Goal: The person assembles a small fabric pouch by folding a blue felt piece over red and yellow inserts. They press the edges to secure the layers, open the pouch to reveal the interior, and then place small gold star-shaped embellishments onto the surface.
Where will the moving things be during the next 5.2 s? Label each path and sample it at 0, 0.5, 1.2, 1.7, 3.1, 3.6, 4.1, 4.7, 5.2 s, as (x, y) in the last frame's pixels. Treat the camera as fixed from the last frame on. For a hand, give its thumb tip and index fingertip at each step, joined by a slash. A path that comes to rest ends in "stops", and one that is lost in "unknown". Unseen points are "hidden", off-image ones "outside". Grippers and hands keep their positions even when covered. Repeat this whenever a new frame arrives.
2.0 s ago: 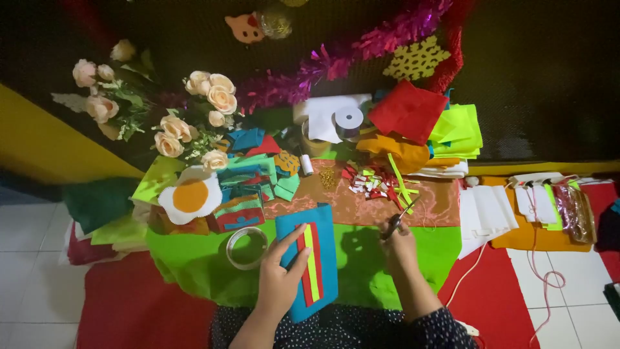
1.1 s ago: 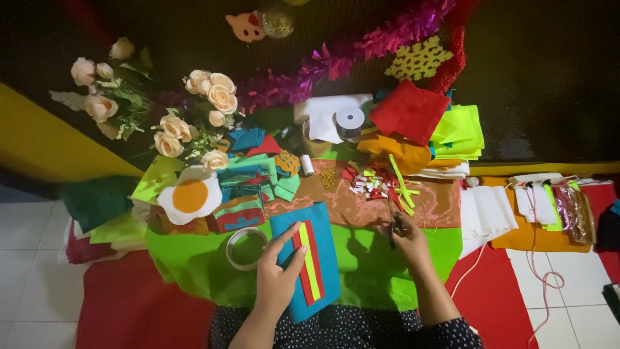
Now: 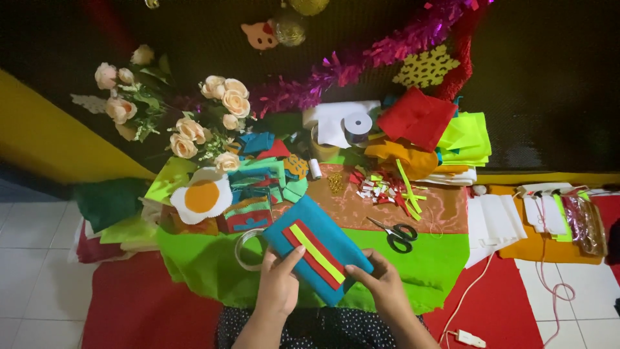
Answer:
blue felt pouch: (317, 251) (343, 260) (338, 245) (328, 260) (346, 274) (333, 260) (334, 257) (330, 250) (332, 244)
left hand: (298, 252)/(290, 237) (288, 238)/(323, 244) (319, 269)/(317, 251) (309, 267)/(308, 254) (315, 284)/(319, 270) (303, 271)/(305, 256) (307, 275)/(308, 253) (301, 266)/(303, 252) (293, 269)/(303, 249)
right hand: (350, 269)/(352, 263) (380, 272)/(383, 260) (361, 262)/(356, 250) (366, 262)/(353, 265) (381, 251)/(383, 230) (386, 253)/(386, 226) (365, 282)/(361, 271) (367, 278)/(365, 268) (374, 257)/(370, 250)

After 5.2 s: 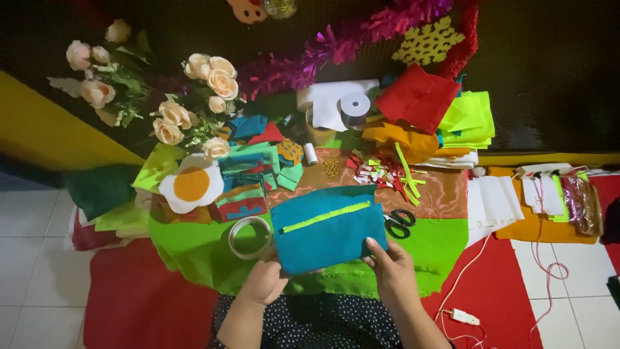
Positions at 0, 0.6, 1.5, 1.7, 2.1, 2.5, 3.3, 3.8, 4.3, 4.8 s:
left hand: (289, 257)/(299, 237) (300, 249)/(297, 228) (294, 245)/(296, 231) (294, 246)/(298, 234) (308, 212)/(293, 199) (301, 213)/(307, 205) (308, 226)/(316, 221) (308, 230)/(312, 224) (305, 231)/(305, 232) (303, 230)/(292, 218)
right hand: (372, 244)/(368, 237) (369, 242)/(373, 246) (374, 236)/(382, 218) (369, 233)/(367, 225) (357, 217)/(370, 205) (358, 219)/(357, 208) (357, 222)/(348, 218) (356, 231)/(348, 225) (346, 249)/(350, 224) (349, 250)/(351, 230)

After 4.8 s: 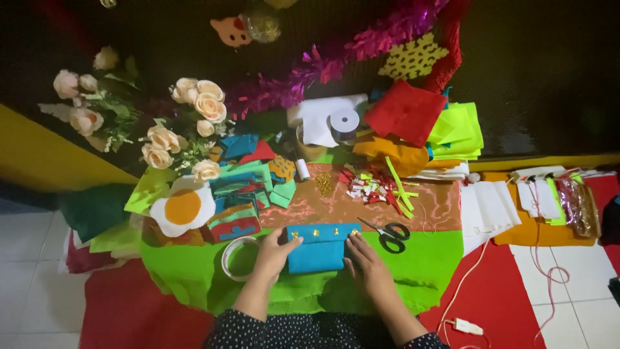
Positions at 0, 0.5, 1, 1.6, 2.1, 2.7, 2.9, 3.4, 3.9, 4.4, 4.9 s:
blue felt pouch: (323, 247) (324, 231) (322, 229) stops
left hand: (299, 242)/(288, 230) (299, 220)/(285, 206) (329, 238)/(328, 213) (320, 248)/(321, 223) (318, 249)/(313, 218) stops
right hand: (346, 261)/(347, 240) (354, 216)/(360, 205) (347, 220)/(352, 203) (321, 244)/(325, 217) (324, 243)/(330, 213) (323, 244)/(330, 217) (323, 243)/(330, 216) (323, 243)/(331, 215) (323, 242)/(332, 210) (326, 244)/(333, 209) (323, 241)/(330, 214)

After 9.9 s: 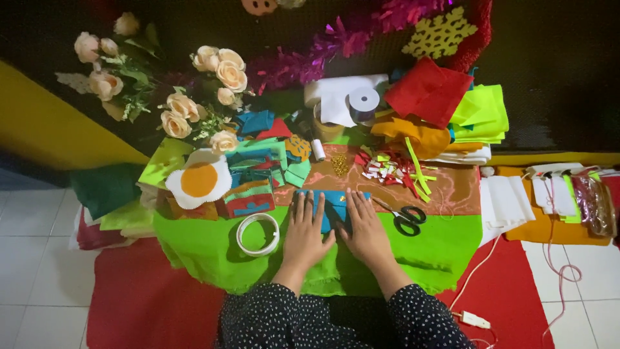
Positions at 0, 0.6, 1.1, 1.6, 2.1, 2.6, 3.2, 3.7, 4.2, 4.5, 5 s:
left hand: (331, 230)/(323, 194) (326, 233)/(319, 205) (329, 233)/(321, 213) (328, 231)/(321, 209) stops
right hand: (336, 225)/(346, 190) (342, 226)/(344, 219) (342, 227)/(338, 199) stops

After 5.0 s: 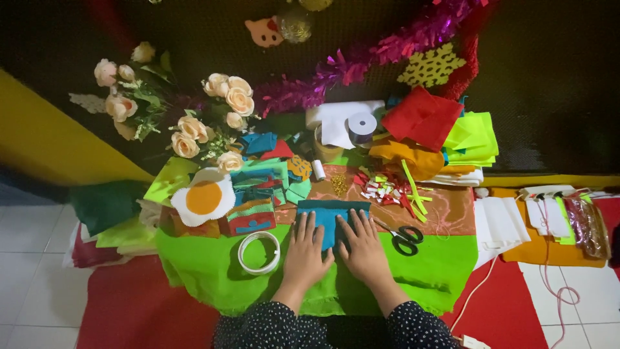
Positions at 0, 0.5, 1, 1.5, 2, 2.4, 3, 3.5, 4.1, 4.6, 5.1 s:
blue felt pouch: (332, 225) (333, 225) (334, 228) (334, 228) (332, 232) (335, 234) (335, 253) (335, 253) (336, 249) (338, 252) (345, 247)
left hand: (330, 249)/(319, 227) (326, 250)/(318, 222) (319, 243)/(306, 217) (310, 236)/(296, 216) (293, 230)/(292, 217) (312, 246)/(307, 233) (305, 292)/(305, 264) (304, 287)/(308, 266) (307, 280)/(309, 262) (319, 284)/(317, 269) (311, 257)/(322, 250)
right hand: (339, 244)/(340, 215) (342, 243)/(343, 213) (350, 239)/(362, 214) (370, 227)/(377, 217) (390, 230)/(373, 239) (386, 228)/(368, 230) (411, 247)/(412, 233) (410, 258)/(411, 239) (413, 242)/(414, 227) (370, 239)/(365, 225) (363, 238)/(364, 219)

